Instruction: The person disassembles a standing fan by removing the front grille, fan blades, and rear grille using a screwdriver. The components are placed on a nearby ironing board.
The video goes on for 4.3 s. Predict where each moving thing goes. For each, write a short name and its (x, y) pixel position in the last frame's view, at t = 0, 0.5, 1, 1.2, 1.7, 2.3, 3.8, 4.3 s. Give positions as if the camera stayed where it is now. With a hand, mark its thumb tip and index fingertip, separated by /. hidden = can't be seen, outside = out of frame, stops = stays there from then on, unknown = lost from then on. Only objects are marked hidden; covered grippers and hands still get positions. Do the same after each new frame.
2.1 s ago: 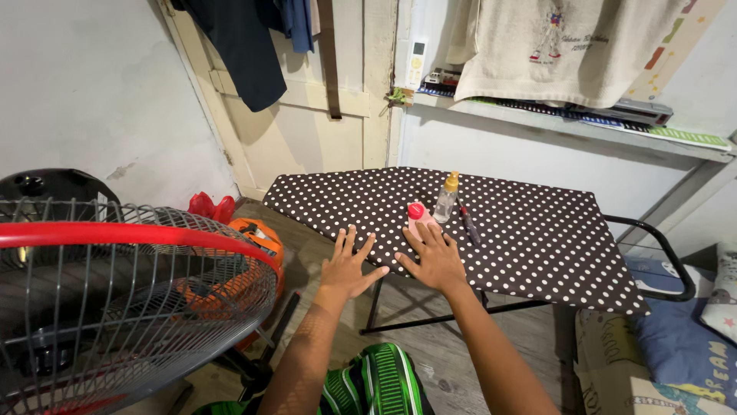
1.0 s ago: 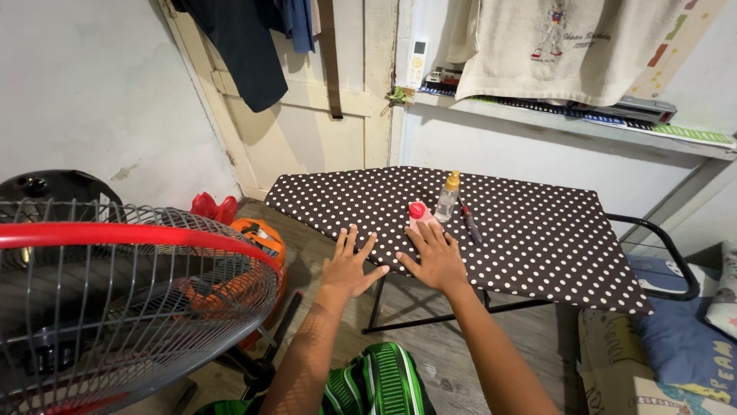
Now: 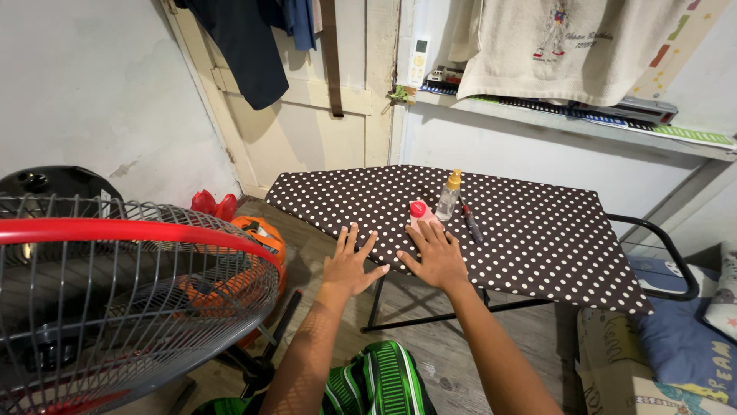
screwdriver with dark handle and red collar: (471, 220) (467, 214) (489, 212) (484, 248) (370, 347) (265, 401) (318, 409) outside
left hand: (389, 270)/(376, 234) (375, 277)/(372, 233) (389, 282)/(382, 266) (404, 282)/(402, 271) (355, 326)/(368, 320) (157, 398)/(191, 376) outside outside
right hand: (400, 254)/(410, 227) (450, 225)/(466, 213) (492, 218)/(483, 225) (489, 257)/(469, 260) (383, 347)/(362, 346) (325, 398)/(307, 385) (352, 398)/(340, 373) outside/(295, 389)

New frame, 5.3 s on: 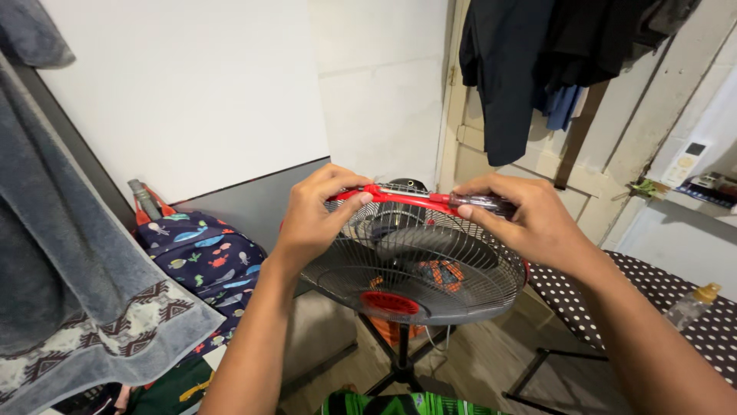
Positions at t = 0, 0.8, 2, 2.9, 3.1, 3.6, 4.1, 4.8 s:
screwdriver with dark handle and red collar: (456, 201) (448, 197) (450, 190) (449, 190) (454, 185) (450, 193) stops
right hand: (462, 213)/(457, 192) (453, 191)/(451, 212) (455, 175)/(450, 193) (452, 185)/(468, 204) (448, 195)/(469, 194) (453, 185)/(465, 212) (452, 195)/(478, 204) (463, 183)/(471, 206)

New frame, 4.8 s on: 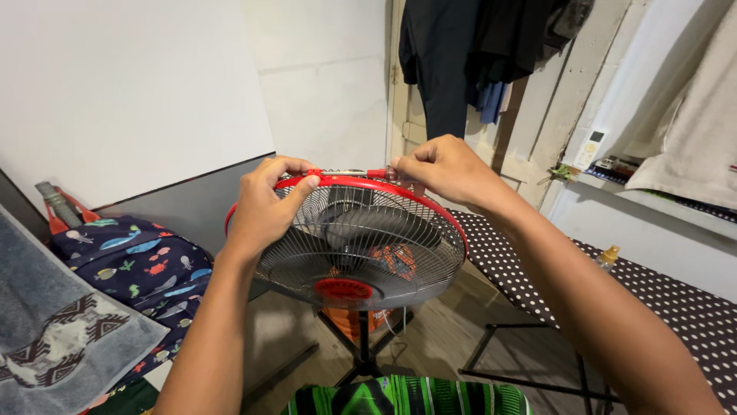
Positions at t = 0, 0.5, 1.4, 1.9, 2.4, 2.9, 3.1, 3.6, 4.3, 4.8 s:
right hand: (394, 163)/(405, 184) (385, 182)/(397, 165) (386, 163)/(396, 182) (392, 176)/(397, 166) (387, 169)/(394, 175) (388, 165)/(398, 181) (385, 177)/(388, 164) (381, 165)/(394, 178) (385, 170)/(399, 178) (388, 158)/(397, 176)

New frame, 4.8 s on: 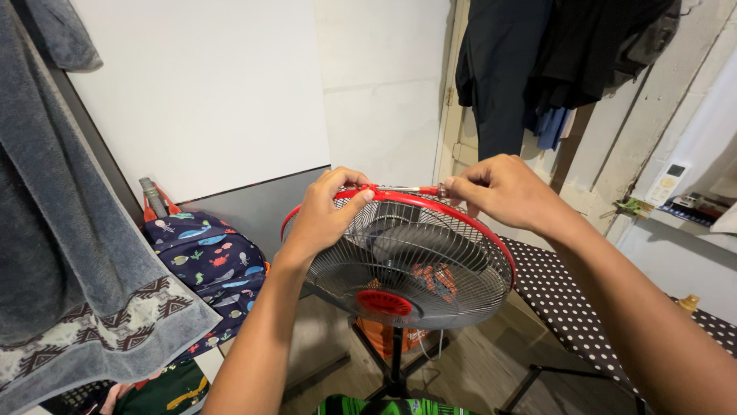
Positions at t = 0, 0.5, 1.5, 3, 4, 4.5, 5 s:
right hand: (448, 182)/(455, 199) (448, 182)/(452, 200) (443, 198)/(451, 186) (451, 184)/(451, 203) (450, 186)/(452, 193) (452, 185)/(460, 199) (447, 192)/(459, 192)

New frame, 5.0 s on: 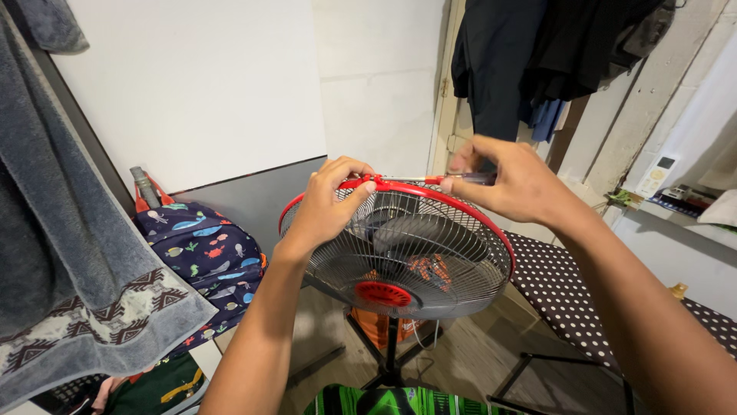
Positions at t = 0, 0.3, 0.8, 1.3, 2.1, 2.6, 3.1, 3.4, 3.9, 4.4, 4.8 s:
screwdriver with dark handle and red collar: (448, 180) (444, 180) (446, 182) (447, 178) (449, 178) (452, 179) (569, 219) (561, 277) (564, 288) (583, 295) (584, 291)
left hand: (373, 184)/(371, 176) (372, 183)/(370, 176) (372, 184)/(370, 175) (373, 183)/(371, 174) (373, 184)/(371, 175) (372, 184)/(364, 169) (361, 180)/(358, 175) (357, 175)/(353, 175) (348, 176)/(342, 176) (316, 187)/(313, 186) (343, 179)/(337, 179)
right hand: (451, 181)/(462, 181) (449, 180)/(458, 188) (454, 171)/(461, 191) (448, 184)/(453, 186) (445, 190)/(457, 185) (452, 189)/(460, 184) (575, 220)/(571, 224) (562, 279)/(566, 280) (558, 297)/(572, 291) (572, 303)/(585, 301) (537, 274)/(545, 274)

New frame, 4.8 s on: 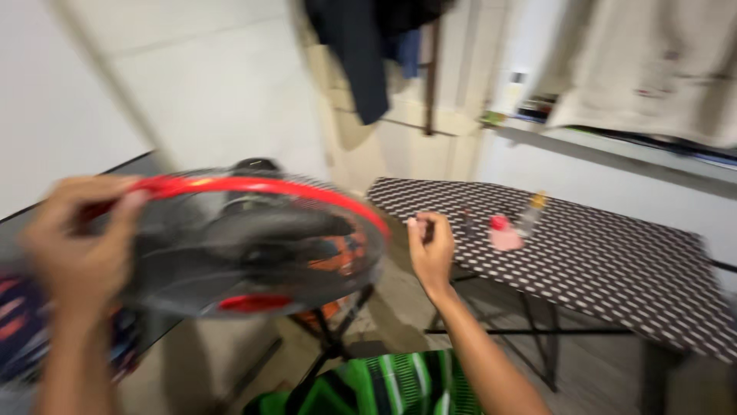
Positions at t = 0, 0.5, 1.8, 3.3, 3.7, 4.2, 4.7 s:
front wire fan grille with red center badge: (253, 265) (253, 265) (249, 266) (317, 322) (400, 299) (600, 321) outside
left hand: (136, 193)/(127, 196) (55, 255)/(36, 249) (148, 194)/(146, 188) (186, 332)/(196, 349) (281, 287)/(278, 317) (551, 328)/(497, 311) outside/(729, 359)
right hand: (412, 222)/(419, 220) (269, 273)/(312, 202) (233, 197)/(256, 197) (315, 261)/(335, 250) (433, 224)/(450, 215) outside outside

